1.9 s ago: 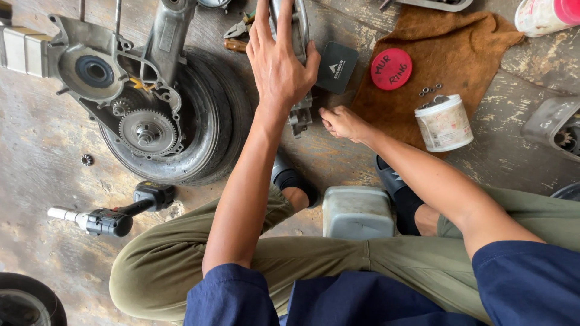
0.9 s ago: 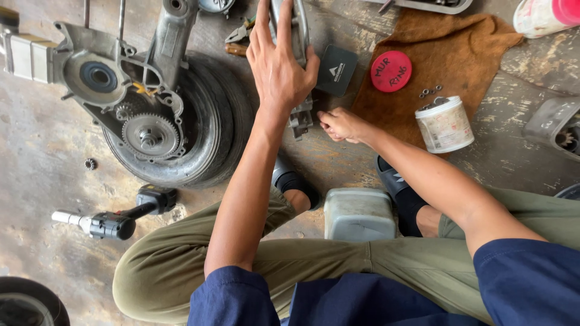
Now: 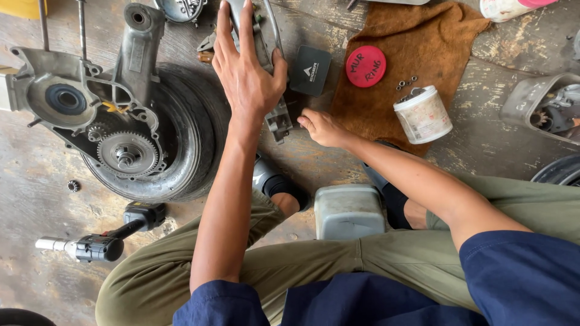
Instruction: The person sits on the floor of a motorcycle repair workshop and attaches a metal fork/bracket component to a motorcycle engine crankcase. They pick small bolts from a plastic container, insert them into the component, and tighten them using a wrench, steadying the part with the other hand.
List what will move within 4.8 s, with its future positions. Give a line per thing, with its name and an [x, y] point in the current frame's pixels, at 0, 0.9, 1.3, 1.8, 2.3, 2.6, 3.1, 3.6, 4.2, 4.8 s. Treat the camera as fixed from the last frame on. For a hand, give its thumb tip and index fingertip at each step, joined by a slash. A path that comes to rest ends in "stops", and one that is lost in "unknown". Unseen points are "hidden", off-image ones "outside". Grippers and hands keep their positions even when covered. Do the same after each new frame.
silver crankcase half with lever: [264, 60] [259, 57] [259, 61] [257, 61] [249, 63] [250, 62] [250, 63] [251, 63] [251, 62] [252, 57]
small steel nut: [402, 84] [402, 84] [402, 84] [383, 88] [324, 99] [326, 123] [328, 126] [325, 139] [321, 131] [326, 56]
left hand: [277, 55]/[248, 6] [275, 54]/[242, 9] [274, 54]/[240, 10] [273, 55]/[238, 10] [267, 57]/[233, 6] stops
right hand: [301, 120]/[307, 126] [409, 86]/[407, 76] [407, 81]/[400, 75] [392, 89]/[392, 83] [346, 112]/[340, 87] [351, 141]/[348, 109] [355, 143]/[349, 110] [349, 151]/[333, 131] [344, 139]/[324, 130] [342, 73]/[330, 57]

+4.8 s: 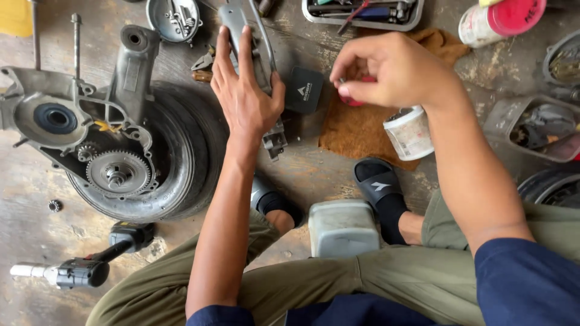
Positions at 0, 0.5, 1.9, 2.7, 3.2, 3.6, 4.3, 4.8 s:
silver crankcase half with lever: [259, 76] [254, 78] [251, 79] [242, 85] stops
small steel nut: [341, 81] [356, 129] hidden hidden hidden hidden hidden hidden
left hand: [275, 77]/[246, 29] [271, 76]/[241, 28] [251, 73]/[220, 27] [245, 73]/[218, 40] stops
right hand: [349, 96]/[339, 82] [359, 152]/[375, 117] [298, 121]/[295, 115] [293, 116]/[292, 118] [295, 113]/[291, 124] [293, 109]/[292, 127] stops

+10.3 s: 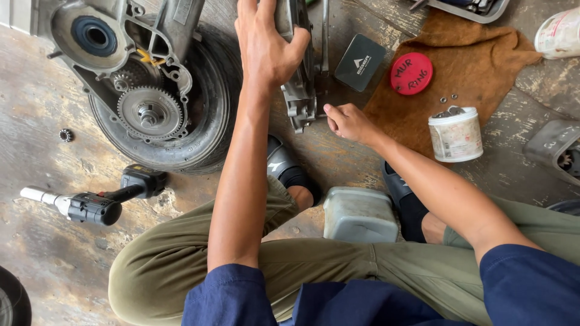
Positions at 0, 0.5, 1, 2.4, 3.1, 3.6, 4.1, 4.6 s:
silver crankcase half with lever: [297, 47] [298, 47] [297, 43] [298, 47] [297, 47] [298, 47] [300, 47] [312, 42]
left hand: [301, 30]/outside [299, 30]/outside [303, 32]/outside [303, 32]/outside [301, 33]/outside [302, 34]/outside [310, 34]/outside [341, 36]/outside
right hand: [326, 108]/[335, 133] [325, 110]/[336, 129] [326, 109]/[333, 130] [328, 112]/[332, 124] [326, 116]/[330, 125] [331, 121]/[330, 120] [360, 120]/[363, 121] [400, 107]/[397, 113]

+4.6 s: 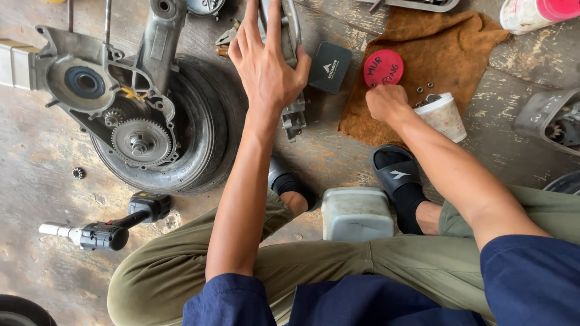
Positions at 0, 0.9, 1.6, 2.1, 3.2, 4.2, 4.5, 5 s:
white plastic jar of nuts and washers: [442, 119] [443, 122] [451, 113] [455, 93] [452, 75] [450, 74] [451, 77] [453, 78]
left hand: [301, 48]/outside [397, 79]/[400, 63] [386, 95]/[386, 90] [397, 104]/[400, 96] [432, 95]/[431, 86] [426, 91]/[427, 90] stops
right hand: [383, 101]/[382, 107] [430, 129]/[468, 85] [448, 140]/[454, 92] [465, 123]/[455, 67] [474, 99]/[440, 55] [475, 96]/[443, 53] stops

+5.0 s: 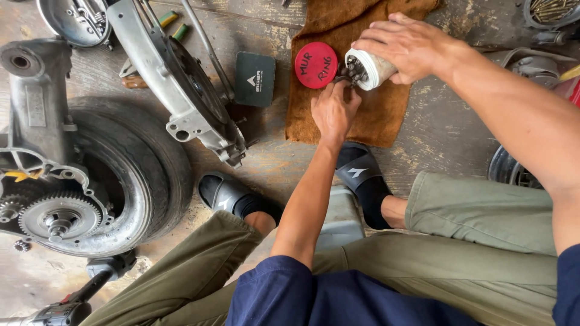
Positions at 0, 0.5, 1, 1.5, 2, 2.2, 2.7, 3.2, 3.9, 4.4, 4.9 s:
white plastic jar of nuts and washers: [372, 66] [373, 59] [379, 50] stops
short bolt with nuts threaded on: [345, 81] [349, 88] [338, 88] [332, 92] [331, 91] [331, 90] [332, 91] [320, 87] stops
left hand: [351, 89]/[346, 82] [346, 102]/[343, 94] [333, 101]/[334, 95] [325, 101]/[326, 94] [325, 100]/[324, 93] [324, 100]/[323, 92] [324, 101]/[323, 93] [314, 98]/[314, 90] stops
right hand: [403, 79]/[357, 39] [375, 90]/[349, 56] [351, 87]/[348, 82] [347, 89]/[338, 83] [346, 88]/[341, 87] [348, 91]/[342, 84] [347, 95]/[340, 84] [334, 86]/[335, 84] stops

